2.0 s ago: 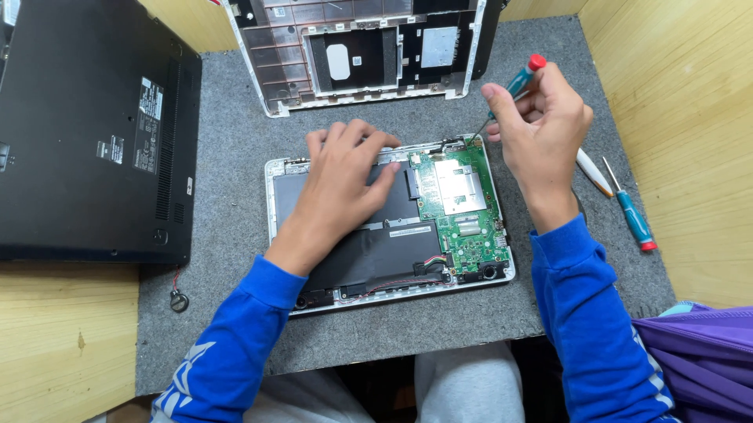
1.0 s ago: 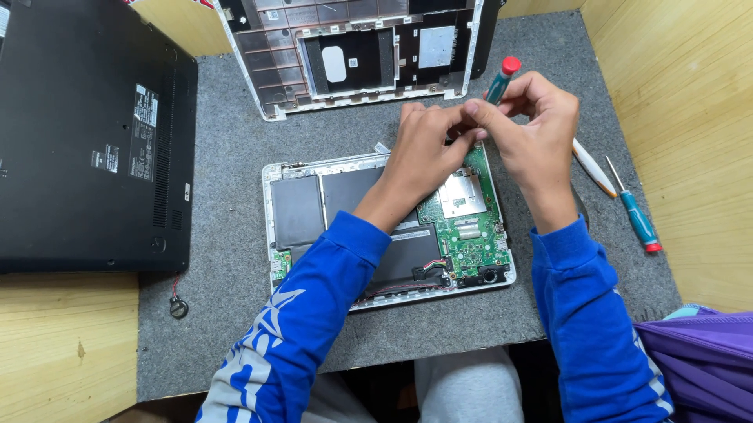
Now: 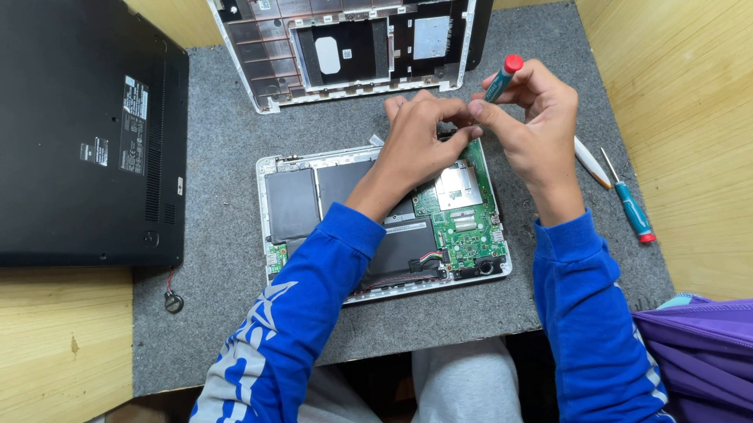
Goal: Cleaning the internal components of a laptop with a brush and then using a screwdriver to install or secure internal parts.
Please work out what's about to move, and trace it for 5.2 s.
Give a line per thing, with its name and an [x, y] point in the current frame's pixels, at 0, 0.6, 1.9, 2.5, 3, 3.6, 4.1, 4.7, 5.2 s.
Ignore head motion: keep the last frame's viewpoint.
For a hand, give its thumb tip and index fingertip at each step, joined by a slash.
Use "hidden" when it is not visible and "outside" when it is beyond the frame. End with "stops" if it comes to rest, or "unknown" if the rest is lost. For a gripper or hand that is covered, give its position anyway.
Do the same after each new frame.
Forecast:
small teal screwdriver with red cap: [498, 86] [487, 82] hidden hidden hidden [501, 93] [515, 91] [497, 108] [470, 141]
left hand: [479, 128]/[476, 133] [475, 123]/[471, 135] [513, 74]/[538, 45] [504, 72]/[529, 45] [521, 98]/[546, 35] [221, 218]/[211, 204] [219, 182]/[226, 189] [378, 115]/[399, 130] [380, 120]/[401, 139]
right hand: [469, 102]/[500, 94] [475, 97]/[473, 71] [480, 94]/[493, 95] [465, 97]/[479, 110] [487, 100]/[485, 96] [475, 92]/[478, 103] [485, 88]/[499, 91] [469, 105]/[473, 101] [426, 133]/[442, 131]

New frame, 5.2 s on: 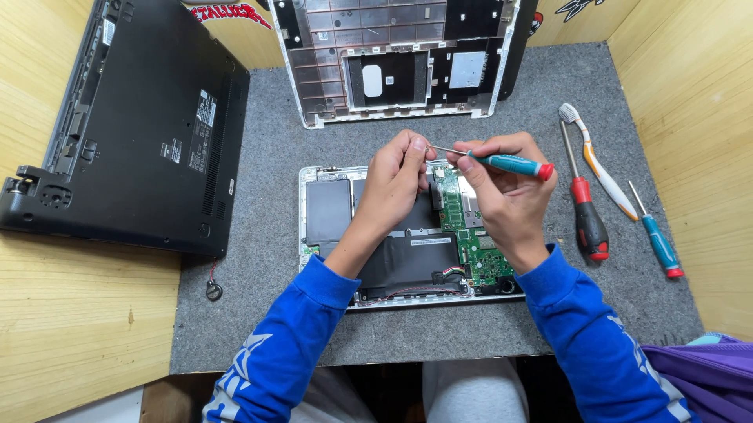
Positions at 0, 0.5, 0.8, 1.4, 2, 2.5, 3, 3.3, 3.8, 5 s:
small teal screwdriver with red cap: [499, 162] [503, 163] [504, 162] [494, 168] [504, 140] [492, 142] stops
left hand: [416, 140]/[434, 158] [416, 142]/[435, 162] [416, 142]/[434, 160] [418, 144]/[433, 160] [425, 161]/[436, 159] [433, 172]/[436, 168] stops
right hand: [459, 153]/[473, 152] [459, 157]/[474, 157] [462, 155]/[476, 155] [453, 161]/[467, 162] [475, 140]/[487, 139] [461, 144]/[473, 142] stops

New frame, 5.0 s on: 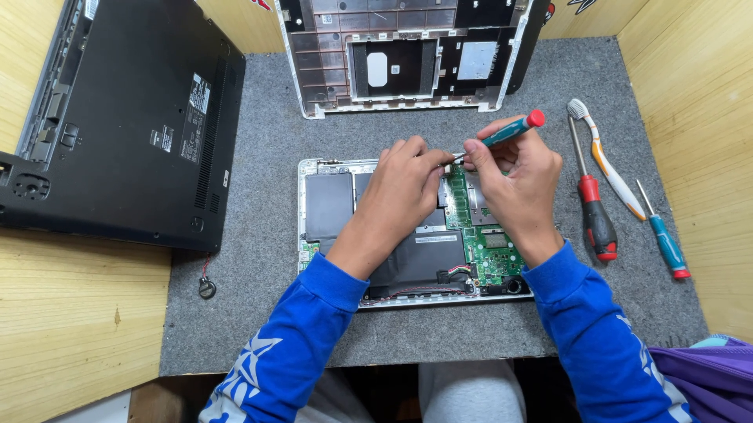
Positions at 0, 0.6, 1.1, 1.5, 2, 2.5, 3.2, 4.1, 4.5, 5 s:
small teal screwdriver with red cap: [501, 135] [496, 137] [502, 134] [519, 132] [520, 134] [516, 138] [514, 137] [502, 134] [496, 121] [476, 114]
left hand: [438, 168]/[449, 161] [437, 168]/[449, 164] [439, 168]/[451, 156] [445, 168]/[452, 150] [455, 168]/[455, 159] [445, 165]/[449, 164] [448, 169]/[449, 159] [441, 173]/[446, 167] [444, 168]/[449, 159] [447, 157]/[451, 159]
right hand: [471, 139]/[480, 138] [467, 138]/[478, 139] [472, 137]/[482, 137] [483, 130]/[492, 130] [484, 131]/[492, 132] [476, 138]/[489, 137] [476, 139]/[486, 136] [470, 137]/[481, 136] [457, 131]/[474, 131] [458, 127]/[465, 95]

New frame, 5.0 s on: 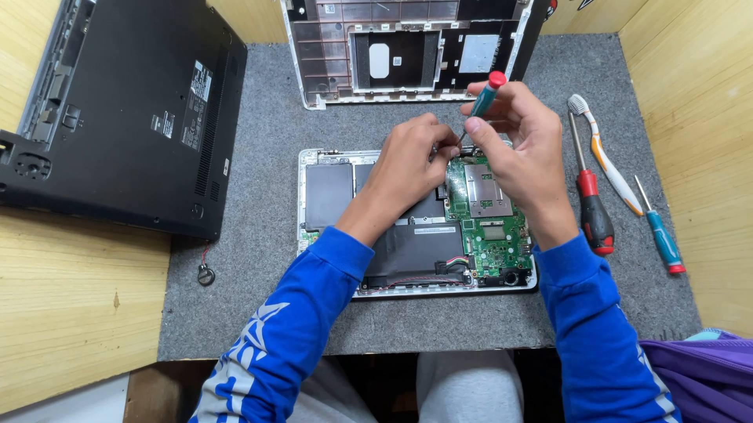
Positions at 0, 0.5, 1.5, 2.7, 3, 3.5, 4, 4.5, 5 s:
left hand: [450, 148]/[455, 150] [467, 146]/[466, 140] [457, 147]/[458, 147] [462, 147]/[467, 151] [458, 146]/[456, 157] [464, 145]/[457, 149] [455, 146]/[456, 156] [455, 147]/[456, 152] [436, 122]/[453, 119]
right hand: [463, 117]/[470, 85] [458, 115]/[468, 108] [455, 122]/[454, 99] [459, 124]/[489, 112] [449, 128]/[462, 105] [450, 124]/[486, 116] [452, 125]/[463, 114] [456, 135]/[482, 106] [446, 126]/[472, 118]

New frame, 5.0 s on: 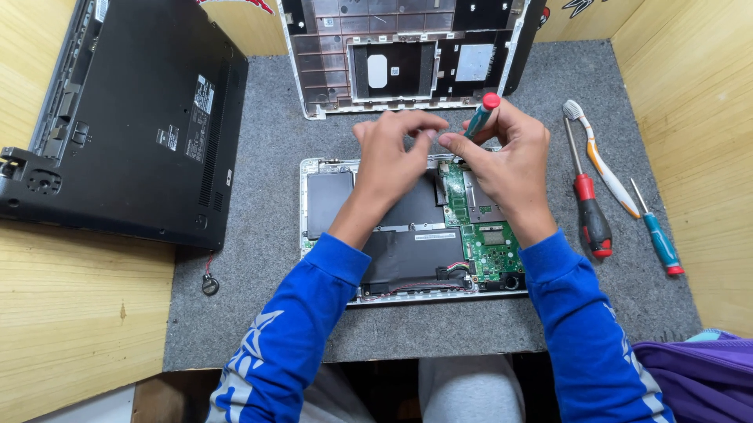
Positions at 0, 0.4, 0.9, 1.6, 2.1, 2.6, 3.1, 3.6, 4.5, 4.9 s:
small teal screwdriver with red cap: [476, 122] [492, 105] [498, 106] [490, 100] [497, 103] [490, 100] [487, 103] [492, 111] [481, 102] [478, 113]
left hand: [430, 132]/[446, 129] [500, 104]/[503, 91] [495, 105]/[490, 99] [490, 104]/[489, 109] [491, 109]/[493, 117] [489, 98]/[486, 99] [487, 105]/[481, 117] [495, 110]/[493, 112] [481, 105]/[471, 118] [470, 111]/[488, 89]
right hand: [439, 136]/[464, 127] [459, 130]/[463, 124] [466, 124]/[464, 129] [451, 132]/[475, 129] [447, 134]/[467, 127] [458, 127]/[452, 121] [452, 136]/[470, 135] [470, 137]/[471, 144] [453, 130]/[449, 116] [477, 136]/[490, 99]

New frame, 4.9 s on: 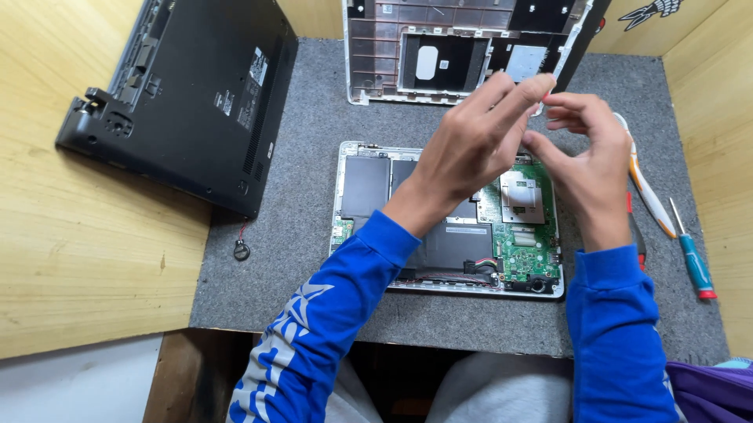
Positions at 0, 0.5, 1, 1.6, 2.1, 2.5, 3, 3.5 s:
small teal screwdriver with red cap: [537, 107] hidden hidden [303, 120] stops
white and orange toothbrush: [638, 176] [638, 176] [688, 167] [575, 240] [592, 243] [609, 286] [580, 285] [586, 278]
large red and black screwdriver: [631, 214] [643, 195] [653, 181] [672, 190] stops
left hand: [525, 106]/[550, 84] [303, 119]/[314, 107] [315, 127]/[325, 104] [454, 165]/[442, 150] [449, 165]/[444, 150] [454, 164]/[446, 150] stops
right hand: [524, 134]/[543, 98] [594, 160]/[622, 140] [662, 191]/[687, 167] [554, 278]/[565, 252] [579, 279]/[582, 275] [592, 330]/[595, 315] [549, 337]/[554, 310] [565, 317]/[567, 303]

